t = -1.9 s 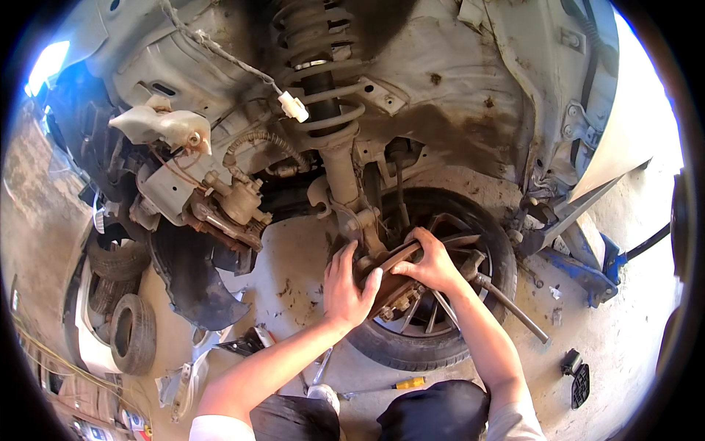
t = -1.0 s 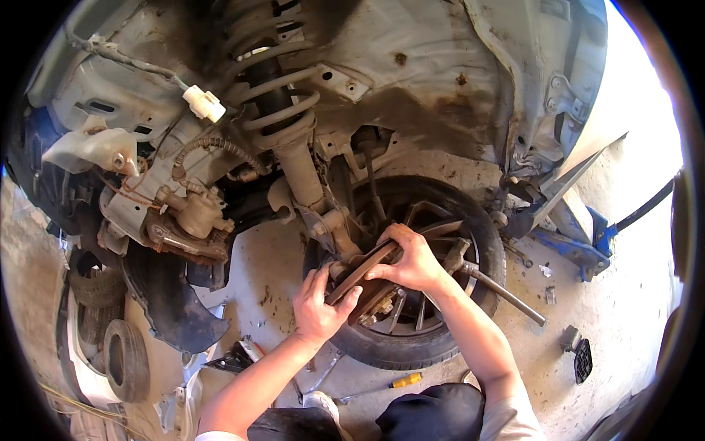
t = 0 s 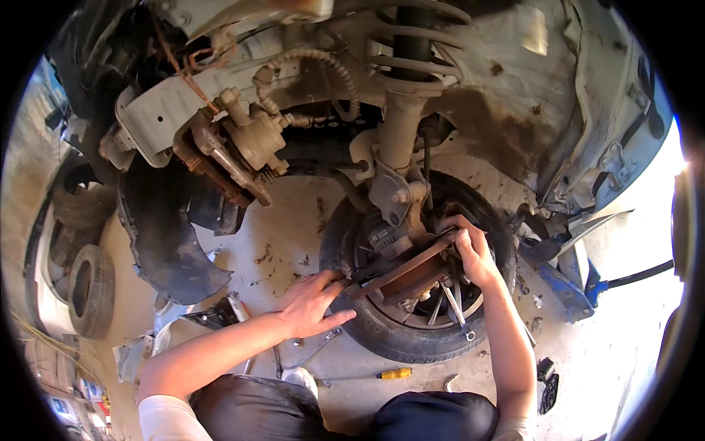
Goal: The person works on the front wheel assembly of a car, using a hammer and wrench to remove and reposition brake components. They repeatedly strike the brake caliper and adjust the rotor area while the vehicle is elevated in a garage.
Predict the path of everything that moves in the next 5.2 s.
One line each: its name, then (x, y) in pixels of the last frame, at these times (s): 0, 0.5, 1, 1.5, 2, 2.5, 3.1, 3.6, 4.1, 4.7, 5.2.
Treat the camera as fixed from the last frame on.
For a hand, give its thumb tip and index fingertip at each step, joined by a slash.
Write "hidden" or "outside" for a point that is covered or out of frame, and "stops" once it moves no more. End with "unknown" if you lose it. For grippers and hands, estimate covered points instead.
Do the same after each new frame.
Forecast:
silver box-end wrench: (456, 310) (456, 310) (456, 310) (456, 310) (456, 310) (456, 310) (450, 291) (440, 292) (475, 233) (480, 223) (496, 212)
left hand: (350, 316)/(340, 284) (360, 297)/(361, 269) (357, 302)/(355, 287) (356, 292)/(354, 276) (376, 252)/(380, 248) (339, 231)/(328, 216) (391, 254)/(350, 206) (396, 254)/(368, 212) (406, 257)/(371, 212) (399, 263)/(364, 216) (395, 264)/(363, 217)
right hand: (454, 229)/(444, 228) (447, 167)/(440, 189) (455, 174)/(447, 204) (452, 174)/(447, 202) (448, 170)/(438, 195) (505, 172)/(478, 191) (445, 318)/(454, 297) (444, 310)/(451, 302) (475, 246)/(472, 258) (467, 231)/(469, 235) (504, 212)/(480, 214)

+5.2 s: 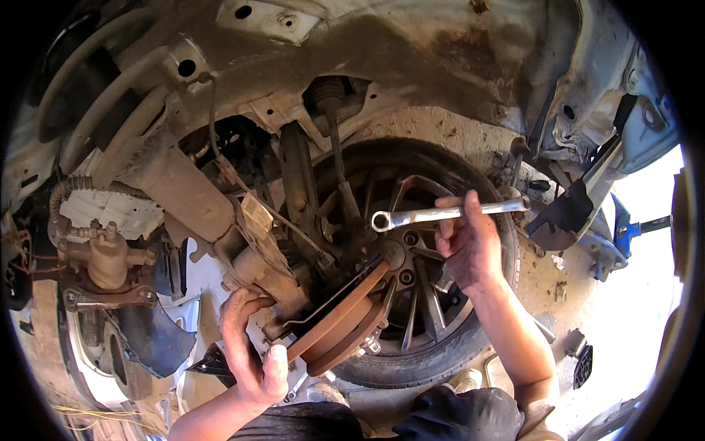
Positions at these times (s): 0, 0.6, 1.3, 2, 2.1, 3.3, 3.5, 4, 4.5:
rusty brake rotor and hub assembly: (338, 316) (345, 313) (331, 322) (331, 322) (331, 322) (331, 322) (331, 322) (347, 306) (342, 311)
silver box-end wrench: (449, 213) (443, 225) (415, 409) (395, 417) (391, 415) hidden hidden hidden hidden
chrome L-shaped socket wrench: (488, 367) (488, 367) (488, 367) hidden hidden (503, 375) (530, 376) (505, 171) (418, 157)
left hand: (280, 349)/(236, 291) (293, 334)/(244, 279) (290, 378)/(276, 374) (268, 394)/(260, 386) (270, 396)/(263, 388) (237, 357)/(232, 350) (206, 344)/(205, 336) (346, 355)/(324, 313) (348, 365)/(318, 323)
right hand: (477, 191)/(438, 204) (471, 210)/(441, 209) (426, 416)/(413, 412) (416, 409)/(407, 399) (415, 406)/(408, 397) (499, 389)/(503, 388) (525, 384)/(524, 390) (538, 84)/(519, 168) (398, 81)/(402, 135)

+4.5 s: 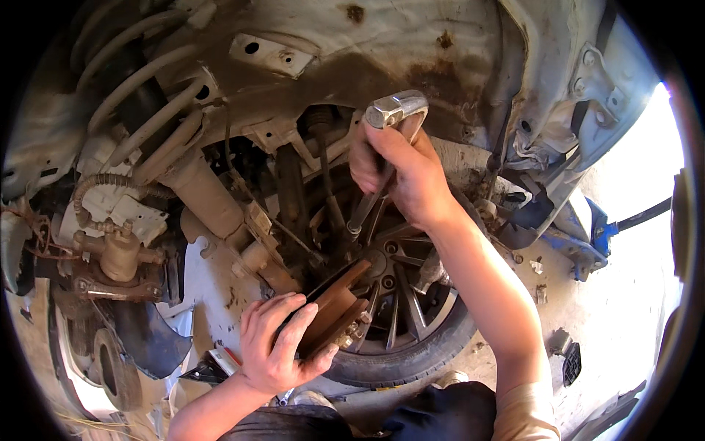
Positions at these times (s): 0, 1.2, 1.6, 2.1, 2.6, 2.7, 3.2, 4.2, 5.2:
chrome L-shaped socket wrench: (383, 171) (400, 177) (474, 231) (494, 360) hidden hidden hidden hidden (488, 376)
left hand: (335, 349)/(308, 309) (340, 349)/(313, 310) (326, 348)/(302, 310) (254, 359)/(246, 354) (288, 397)/(279, 390) (293, 398)/(284, 390) (296, 399)/(293, 398) (291, 426)/(283, 422) (329, 370)/(336, 352)
right hand: (366, 117)/(370, 155) (428, 71)/(422, 155) (602, 149)/(567, 208) (473, 361)/(479, 373) (478, 377)/(487, 379) (478, 378)/(486, 378) (381, 419)/(398, 400) (380, 418)/(380, 399) (410, 419)/(414, 405)

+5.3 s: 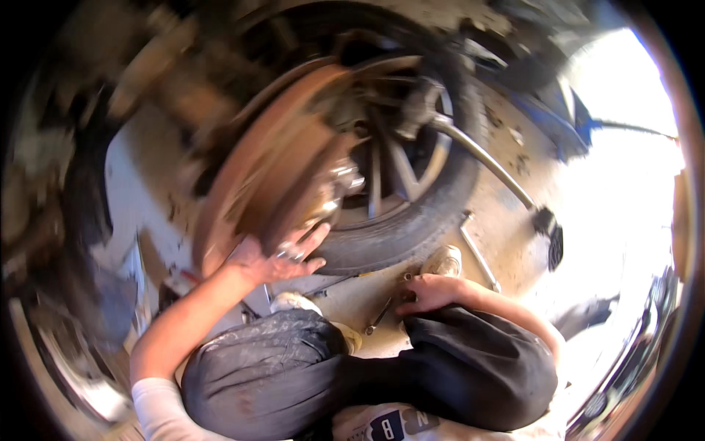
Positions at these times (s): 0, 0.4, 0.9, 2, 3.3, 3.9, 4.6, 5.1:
long dark steel ring wrench: hidden (478, 104) (478, 104) (478, 104) (530, 153) (493, 125) (417, 79) (402, 61)
left hand: (315, 267)/(322, 231) (359, 231)/(348, 198) (342, 220)/(326, 194) (328, 257)/(326, 211) (204, 268)/(177, 253) (205, 262)/(143, 180) (256, 226)/(192, 171) (250, 235)/(187, 184)
right hand: (401, 306)/(401, 290) (459, 330)/(474, 334) (404, 355)/(424, 363) (504, 189)/(506, 186) (544, 188)/(539, 190) (457, 81)/(462, 119) (364, 59)/(377, 85) (362, 49)/(373, 70)

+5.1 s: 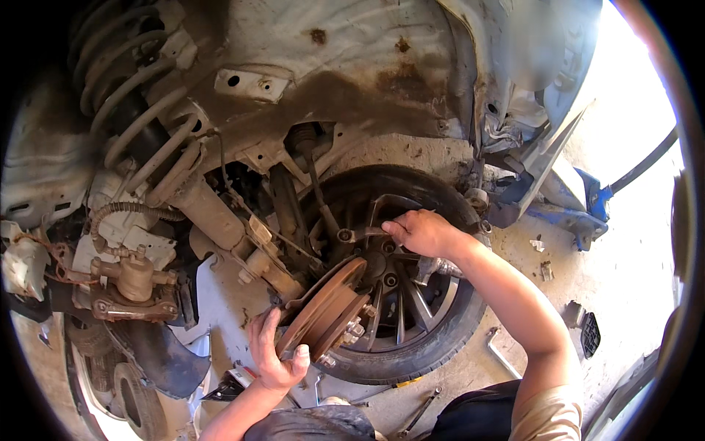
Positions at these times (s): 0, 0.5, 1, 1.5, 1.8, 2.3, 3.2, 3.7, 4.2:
long dark steel ring wrench: (413, 230) (413, 234) (411, 232) (424, 226) (429, 336) (421, 336) stops
left hand: (307, 347)/(273, 313) (307, 348)/(272, 313) (306, 344)/(274, 311) (307, 336)/(277, 306) (306, 337)/(276, 306) (305, 332)/(273, 302) (303, 322)/(286, 307) (306, 329)/(287, 313) (280, 349)/(289, 311)
right hand: (386, 225)/(398, 234) (384, 228)/(397, 237) (380, 216)/(401, 234) (412, 210)/(421, 244) (407, 350)/(434, 340) (369, 278)/(382, 261) (317, 313)/(335, 257) (317, 306)/(330, 263) (350, 252)/(346, 231)

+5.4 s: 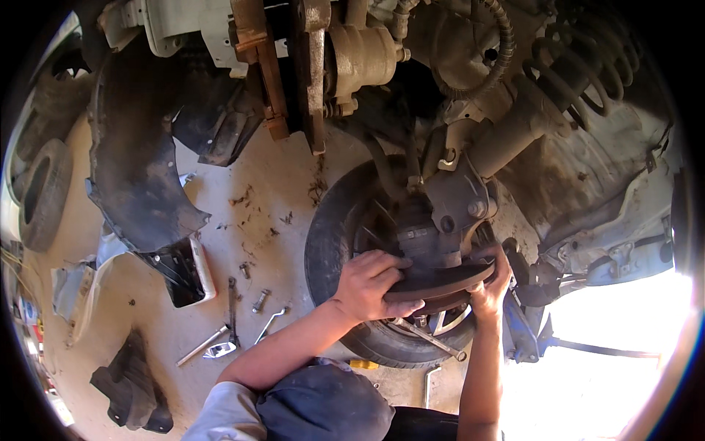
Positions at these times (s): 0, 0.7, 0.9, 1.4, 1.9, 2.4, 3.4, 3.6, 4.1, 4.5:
rusty brake rotor and hub assembly: (441, 287) (430, 279) (434, 272) (429, 266) (393, 263) (423, 262) (364, 280) (379, 257) (434, 267) (434, 267)
long dark steel ring wrench: (430, 338) (430, 338) (430, 338) (430, 338) (430, 338) (430, 338) (430, 338) (430, 338) (430, 338) (413, 333)
left hand: (417, 302)/(399, 278) (404, 300)/(396, 264) (422, 285)/(410, 249) (356, 271)/(341, 240) (290, 246)/(293, 225) (351, 256)/(334, 230) (285, 259)/(276, 242) (300, 262)/(290, 242) (383, 259)/(376, 216) (433, 250)/(424, 206)
right hand: (465, 285)/(479, 256) (477, 274)/(486, 240) (489, 273)/(475, 249) (437, 312)/(467, 270) (413, 327)/(428, 284) (416, 321)/(445, 287) (349, 329)/(348, 301) (355, 322)/(358, 287) (442, 337)/(444, 319) (421, 342)/(425, 331)

